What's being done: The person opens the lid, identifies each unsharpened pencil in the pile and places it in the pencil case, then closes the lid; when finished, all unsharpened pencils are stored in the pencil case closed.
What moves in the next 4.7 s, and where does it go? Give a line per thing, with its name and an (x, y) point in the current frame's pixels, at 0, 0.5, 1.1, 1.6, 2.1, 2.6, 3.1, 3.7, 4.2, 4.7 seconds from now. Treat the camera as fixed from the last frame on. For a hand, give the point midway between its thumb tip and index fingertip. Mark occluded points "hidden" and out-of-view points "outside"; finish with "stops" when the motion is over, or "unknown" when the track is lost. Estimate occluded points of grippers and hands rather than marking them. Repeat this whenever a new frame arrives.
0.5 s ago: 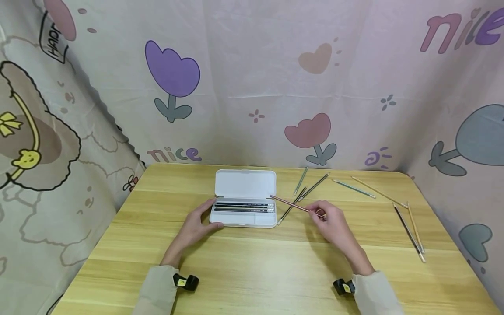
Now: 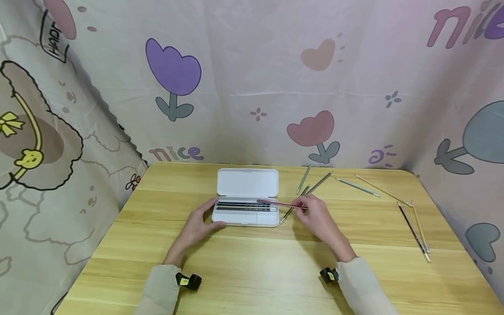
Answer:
pink pencil: (283, 205) (263, 200) (247, 200) (245, 201) (245, 200) (245, 200) (245, 200) hidden hidden hidden
white hinged pencil case: (247, 199) (247, 199) (247, 199) (247, 199) (247, 199) (247, 199) (246, 201) (246, 209) stops
right hand: (291, 210) (275, 202) (263, 202) (263, 201) (273, 188) (274, 181) (274, 185) (272, 199) (270, 211) (268, 214)

